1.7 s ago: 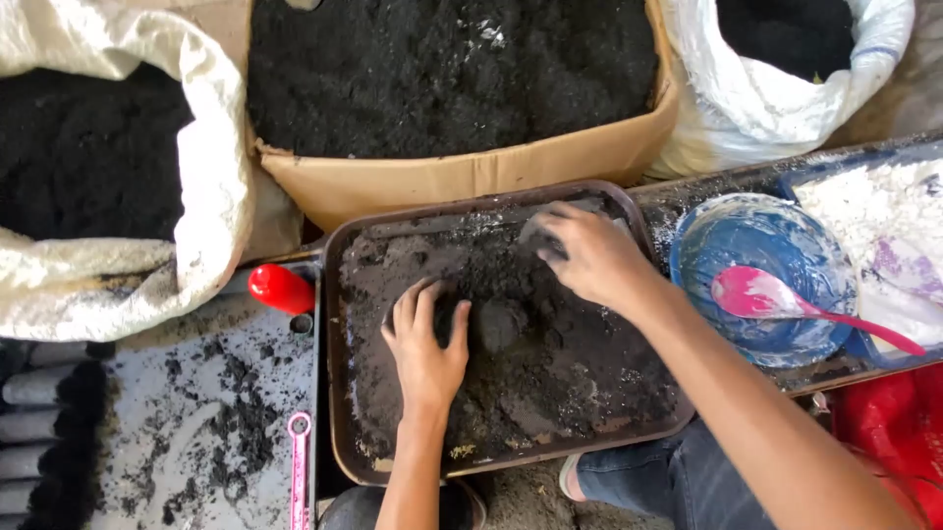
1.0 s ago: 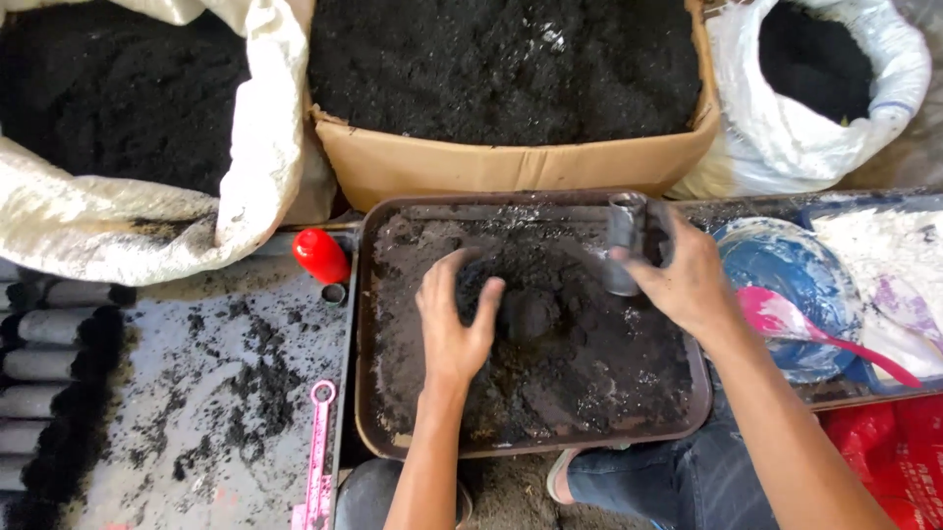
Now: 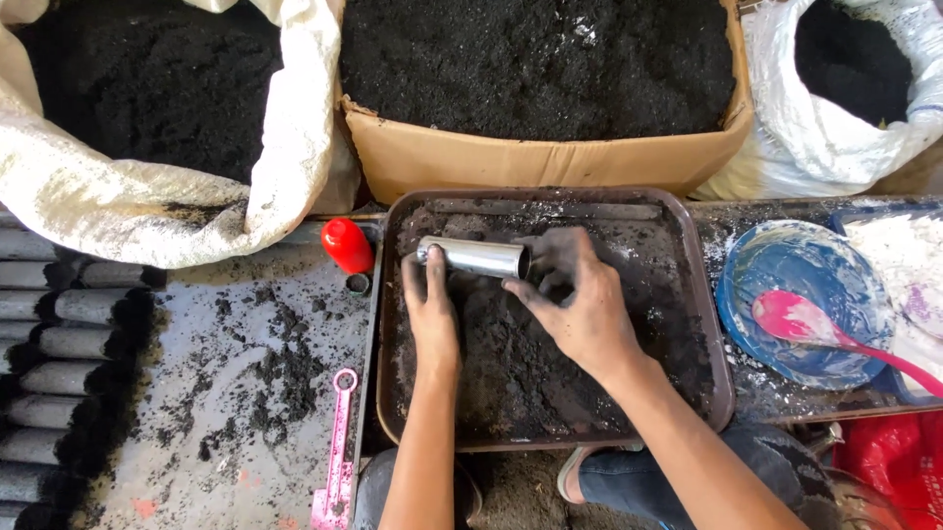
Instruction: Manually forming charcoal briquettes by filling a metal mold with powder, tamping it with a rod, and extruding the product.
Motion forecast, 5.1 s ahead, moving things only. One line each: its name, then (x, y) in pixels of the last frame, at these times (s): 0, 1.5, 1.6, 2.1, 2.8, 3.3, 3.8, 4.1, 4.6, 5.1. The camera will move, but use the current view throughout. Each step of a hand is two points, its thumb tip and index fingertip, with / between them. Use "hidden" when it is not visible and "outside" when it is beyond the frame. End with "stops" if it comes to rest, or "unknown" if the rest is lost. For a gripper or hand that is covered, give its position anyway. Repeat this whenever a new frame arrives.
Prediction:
metal tube mold: (474, 258) (443, 298) (420, 301) (462, 317) (453, 312) (454, 313) (455, 313) (442, 306) (472, 302) (446, 316)
left hand: (437, 247)/(415, 256) (476, 280)/(451, 283) (447, 287)/(442, 282) (480, 337)/(446, 293) (472, 326)/(468, 294) (473, 324)/(468, 296) (471, 325)/(468, 295) (441, 275)/(368, 280) (469, 327)/(441, 267) (430, 283)/(426, 278)
right hand: (511, 289)/(541, 253) (570, 341)/(564, 299) (571, 339)/(562, 292) (572, 343)/(563, 282) (558, 341)/(547, 294) (560, 323)/(541, 299) (546, 288)/(545, 269) (582, 279)/(573, 263) (570, 280)/(576, 265) (564, 270)/(561, 270)

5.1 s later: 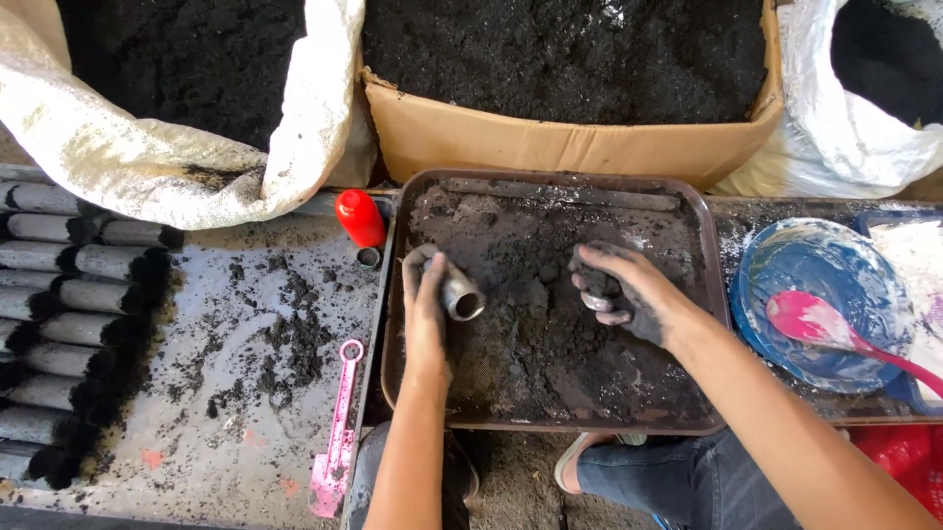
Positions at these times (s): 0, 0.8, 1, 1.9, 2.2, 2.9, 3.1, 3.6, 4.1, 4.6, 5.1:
left hand: (443, 257)/(439, 254) (498, 283)/(470, 298) (487, 289)/(459, 255) (482, 290)/(480, 271) (485, 289)/(479, 266) (486, 285)/(479, 274) (486, 267)/(476, 273) (495, 272)/(485, 273) (495, 270)/(483, 269) (488, 270)/(480, 270) (490, 280)/(479, 268)
right hand: (579, 254)/(575, 255) (578, 242)/(590, 291) (546, 255)/(556, 248) (477, 310)/(468, 284) (484, 311)/(472, 287) (481, 321)/(469, 299) (551, 298)/(544, 278) (586, 337)/(581, 315) (589, 334)/(580, 321) (521, 276)/(522, 260) (491, 296)/(482, 274)

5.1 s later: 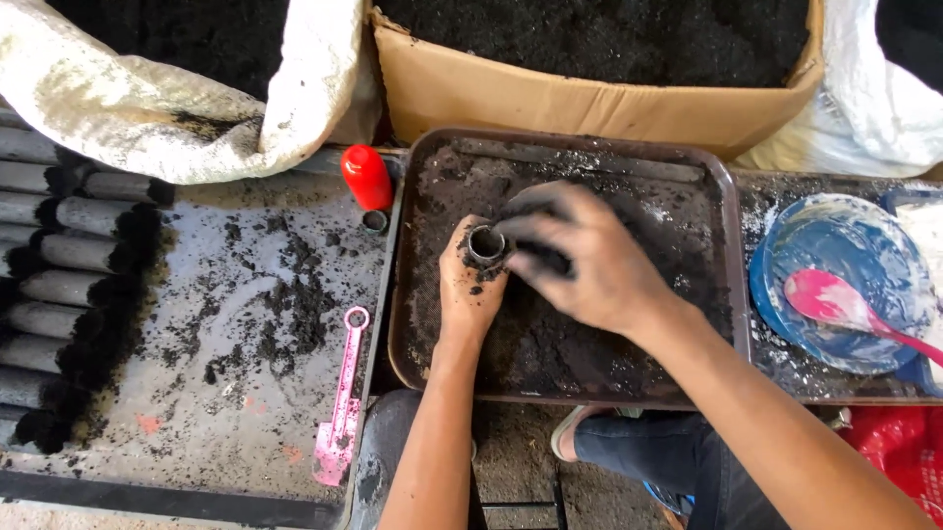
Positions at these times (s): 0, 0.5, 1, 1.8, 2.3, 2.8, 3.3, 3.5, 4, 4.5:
right hand: (516, 263)/(507, 239) (563, 293)/(548, 268) (541, 258)/(538, 247) (514, 278)/(498, 242) (581, 312)/(565, 292) (535, 227)/(537, 202) (502, 291)/(497, 262) (542, 272)/(522, 270) (523, 265)/(508, 263) (670, 204)/(663, 165)

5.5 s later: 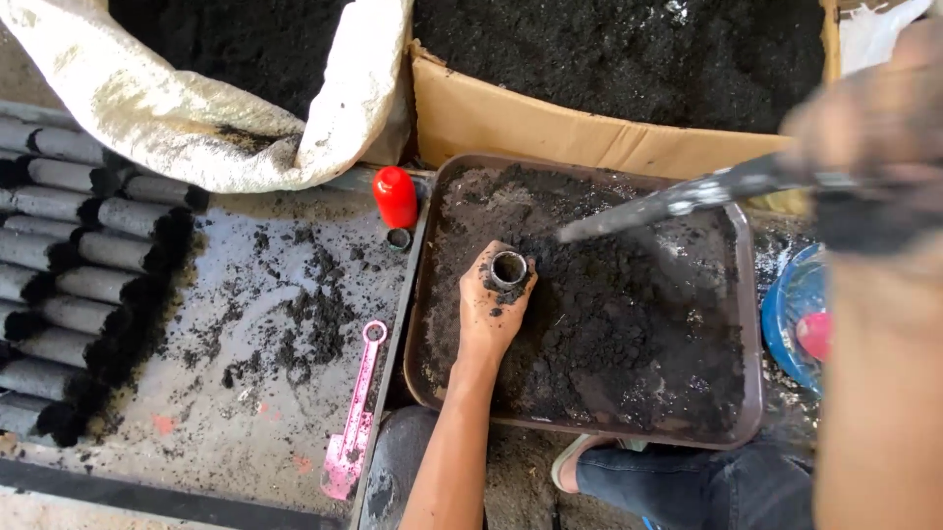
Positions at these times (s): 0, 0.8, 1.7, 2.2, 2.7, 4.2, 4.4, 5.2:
long dark tamping rod: (751, 180) (659, 201) (594, 211) (590, 187) (599, 214) (625, 210) (609, 216) (606, 192)
right hand: (930, 130)/(921, 146) (626, 120)/(633, 204) (567, 160)/(591, 209) (564, 159)/(591, 201) (572, 170)/(576, 198) (594, 179)/(634, 213) (568, 188)/(602, 205) (583, 190)/(630, 207)

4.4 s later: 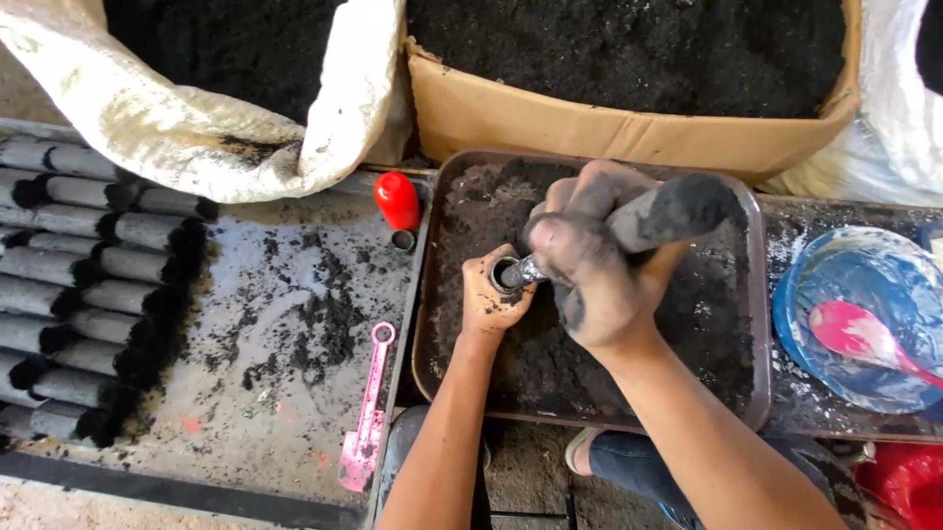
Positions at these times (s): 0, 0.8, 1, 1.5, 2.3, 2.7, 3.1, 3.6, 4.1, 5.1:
long dark tamping rod: (597, 241) (596, 222) (576, 239) (541, 244) (612, 198) (601, 238) (603, 205) (569, 220) (596, 249) (687, 166)
left hand: (541, 273)/(508, 285) (539, 273)/(517, 281) (535, 273)/(512, 282) (519, 274)/(493, 288) (535, 267)/(516, 281) (538, 271)/(514, 279) (534, 269)/(507, 285) stops
right hand: (547, 227)/(582, 242) (562, 229)/(611, 245) (528, 234)/(553, 248) (478, 228)/(513, 247) (562, 185)/(603, 207) (549, 220)/(586, 236) (563, 182)/(592, 221) (525, 264)/(544, 265) (532, 198)/(578, 247) (630, 150)/(696, 173)

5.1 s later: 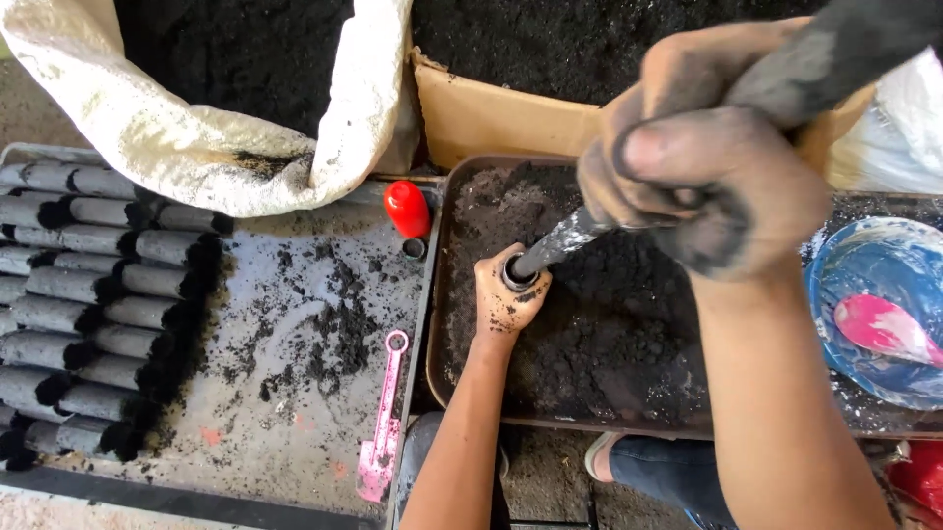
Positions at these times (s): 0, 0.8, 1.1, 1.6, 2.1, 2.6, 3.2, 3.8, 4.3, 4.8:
metal tube mold: (519, 272) (522, 275) (520, 276) (523, 291) (535, 310) (533, 314) (528, 326) (512, 337) (356, 347) (283, 389)
long dark tamping rod: (693, 155) (615, 237) (610, 244) (627, 348) outside (842, 364) (737, 309) (660, 366) (605, 399) (504, 426)
left hand: (540, 271)/(517, 286) (546, 269)/(538, 276) (547, 279)/(530, 266) (487, 307)/(495, 306) (521, 319)/(538, 304) (499, 303)/(503, 292) (498, 312)/(500, 286) (492, 305)/(487, 284) (302, 335)/(311, 315) (218, 399)/(233, 382)
right hand: (634, 141)/(703, 161) (535, 221)/(597, 219) (540, 220)/(590, 244) (578, 301)/(622, 340) outside outside (878, 298)/(796, 300) (715, 419)/(694, 417) (668, 461)/(659, 437) (593, 476)/(596, 429)

